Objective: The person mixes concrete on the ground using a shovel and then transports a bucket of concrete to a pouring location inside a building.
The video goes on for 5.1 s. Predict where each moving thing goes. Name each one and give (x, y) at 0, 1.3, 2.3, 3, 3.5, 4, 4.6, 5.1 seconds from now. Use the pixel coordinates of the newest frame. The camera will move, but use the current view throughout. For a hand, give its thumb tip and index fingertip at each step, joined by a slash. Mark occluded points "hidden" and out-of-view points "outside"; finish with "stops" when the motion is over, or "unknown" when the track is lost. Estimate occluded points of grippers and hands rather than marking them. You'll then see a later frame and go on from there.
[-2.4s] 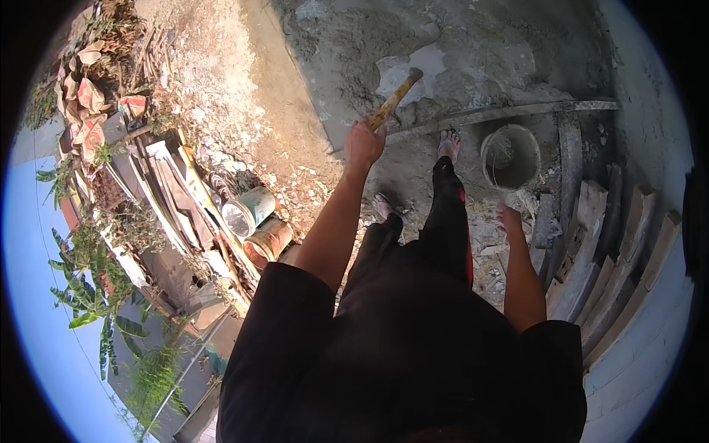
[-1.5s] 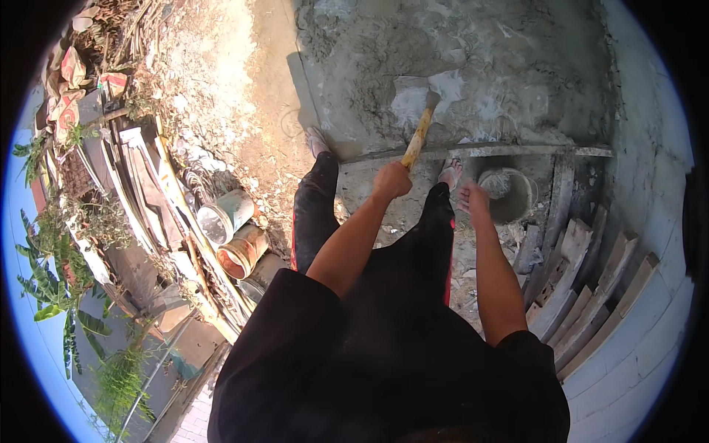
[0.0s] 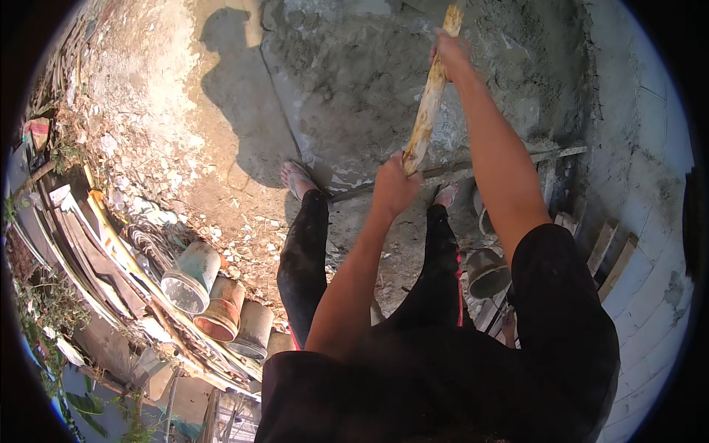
wooden-handled hoe (shovel): (435, 86) (418, 89) (532, 261) (540, 242) (419, 79) (422, 177) (461, 127) (423, 144)
left hand: (413, 178)/(405, 165) (410, 182)/(406, 176) (537, 348)/(523, 326) (435, 287)/(433, 277) (435, 183)/(427, 180) (398, 329)/(388, 324) (448, 219)/(443, 219) (424, 231)/(417, 231)
right hand: (434, 31)/(436, 45) (412, 44)/(412, 55) (520, 212)/(518, 223) (531, 233)/(527, 237) (414, 40)/(416, 49) (406, 189)/(409, 192) (455, 94)/(459, 101) (416, 113)/(418, 117)

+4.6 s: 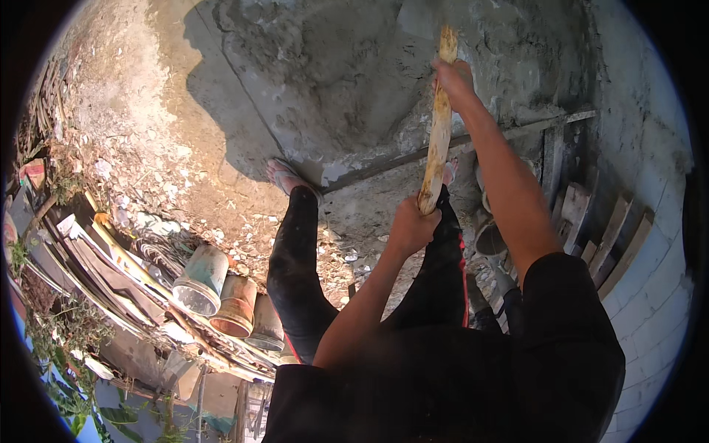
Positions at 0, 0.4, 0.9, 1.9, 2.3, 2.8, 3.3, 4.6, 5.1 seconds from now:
wooden-handled hoe (shovel): (442, 100) (401, 124) (439, 172) (522, 242) (553, 158) (373, 178) (502, 233) (512, 95) (343, 154)
left hand: (436, 209)/(431, 208) (410, 225)/(403, 225) (478, 266)/(471, 267) (406, 271)/(403, 263) (474, 249)/(465, 230) (404, 264)/(398, 265) (525, 340)/(506, 330) (466, 225)/(458, 207) (390, 273)/(387, 273)
right hand: (431, 61)/(438, 68) (391, 89)/(397, 92) (408, 127)/(412, 133) (510, 231)/(506, 233) (558, 110)/(558, 119) (358, 143)/(361, 147) (474, 175)/(477, 182) (512, 43)/(516, 52) (334, 138)/(344, 136)

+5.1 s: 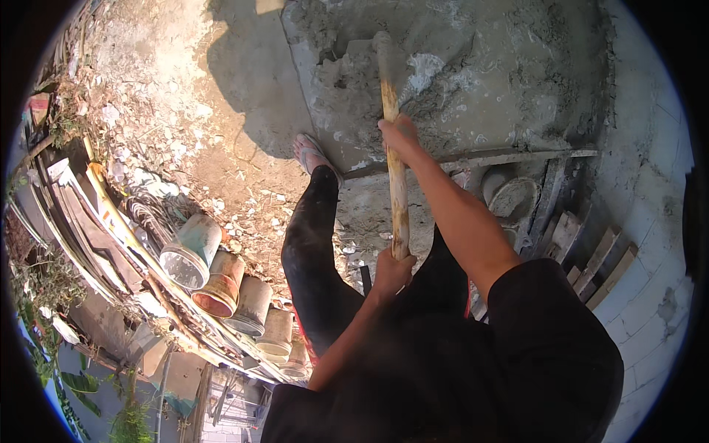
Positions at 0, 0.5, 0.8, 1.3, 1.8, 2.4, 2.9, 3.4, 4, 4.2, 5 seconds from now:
wooden-handled hoe (shovel): (393, 138) (460, 91) (440, 189) (433, 178) (427, 120) (421, 187) (469, 49) (424, 122) (391, 95) (422, 120) (460, 142)
left hand: (417, 258)/(414, 259) (457, 194)/(452, 196) (399, 303)/(391, 292) (424, 280)/(417, 277) (430, 216)/(426, 217) (388, 296)/(383, 280) (443, 161)/(433, 150) (427, 228)/(422, 228) (419, 196)/(415, 196) (436, 232)/(431, 231) (443, 259)/(439, 249)
right hand: (384, 123)/(391, 123) (454, 67)/(457, 74) (431, 174)/(431, 179) (425, 151)/(425, 157) (418, 86)/(419, 91) (416, 159)/(417, 164) (464, 5)/(468, 18) (416, 101)/(418, 105) (384, 67)/(387, 69) (412, 96)/(414, 101) (454, 118)/(458, 122)

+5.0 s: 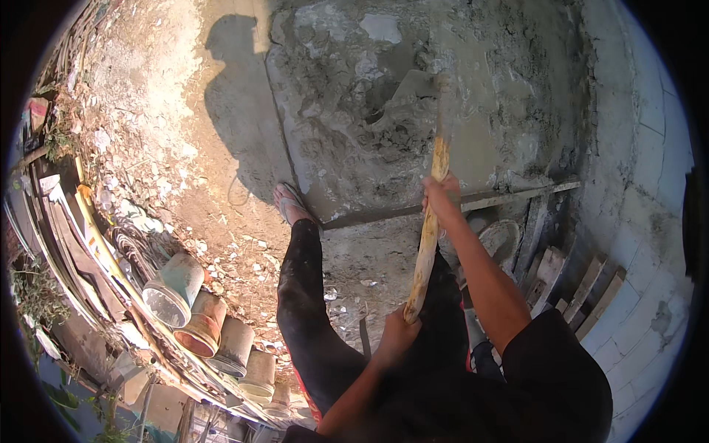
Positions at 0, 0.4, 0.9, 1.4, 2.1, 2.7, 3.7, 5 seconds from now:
wooden-handled hoe (shovel): (435, 194) (453, 119) (490, 188) (464, 137) (499, 72) (469, 164) (479, 122) (390, 193)
left hand: (420, 311)/(417, 301) (440, 210)/(435, 207) (438, 298)/(434, 285) (437, 226)/(432, 222) (468, 168)/(460, 160) (431, 287)/(425, 277) (434, 234)/(426, 224) (391, 302)/(386, 302)
right hand: (430, 169)/(434, 173) (455, 79)/(455, 89) (489, 164)/(488, 171) (466, 110)/(464, 115) (501, 44)/(499, 53) (463, 130)/(470, 136) (474, 96)/(473, 105) (383, 161)/(385, 167)

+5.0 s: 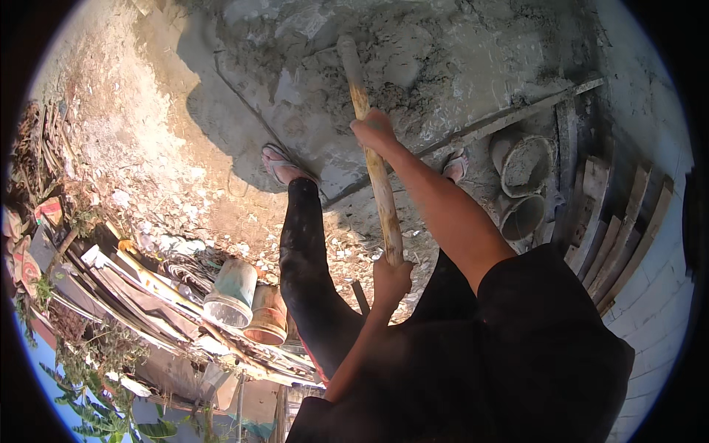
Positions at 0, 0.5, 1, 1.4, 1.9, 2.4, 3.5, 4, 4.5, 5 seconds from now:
wooden-handled hoe (shovel): (371, 150) (449, 59) (407, 200) (424, 130) (402, 146) (403, 190) (364, 160) (347, 195) (354, 203) (419, 115)
left hand: (408, 262)/(403, 262) (415, 177)/(408, 170) (358, 347)/(348, 346) (416, 244)/(411, 238) (344, 237)/(339, 226) (375, 316)/(367, 314) (393, 270)/(384, 270) (263, 278)/(257, 270) (325, 319)/(316, 319) (401, 228)/(388, 229)
right hand: (355, 120)/(362, 123) (449, 30)/(448, 37) (391, 187)/(395, 189) (414, 94)/(418, 98) (410, 112)/(411, 118) (395, 166)/(398, 169) (351, 133)/(355, 134) (339, 180)/(343, 184) (347, 185)/(351, 189) (414, 85)/(419, 88)

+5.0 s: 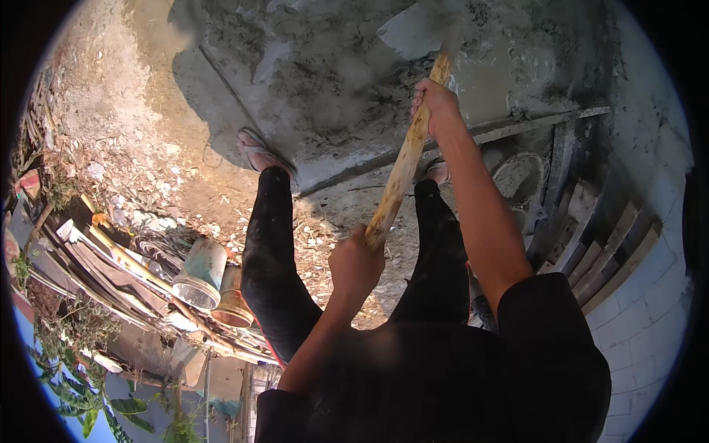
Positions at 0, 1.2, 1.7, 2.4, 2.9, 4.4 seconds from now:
wooden-handled hoe (shovel): (421, 120) (411, 154) (435, 66) (462, 230) (529, 313) (337, 181)
left hand: (381, 239)/(367, 237) (372, 281)/(365, 270) (423, 195)/(412, 192) (480, 358)/(461, 351) (496, 405)/(488, 381) (341, 305)/(339, 294)
right hand: (422, 84)/(426, 89) (405, 116)/(410, 121) (426, 28)/(431, 33) (426, 152)/(434, 163) (525, 265)/(524, 270) (329, 148)/(333, 150)

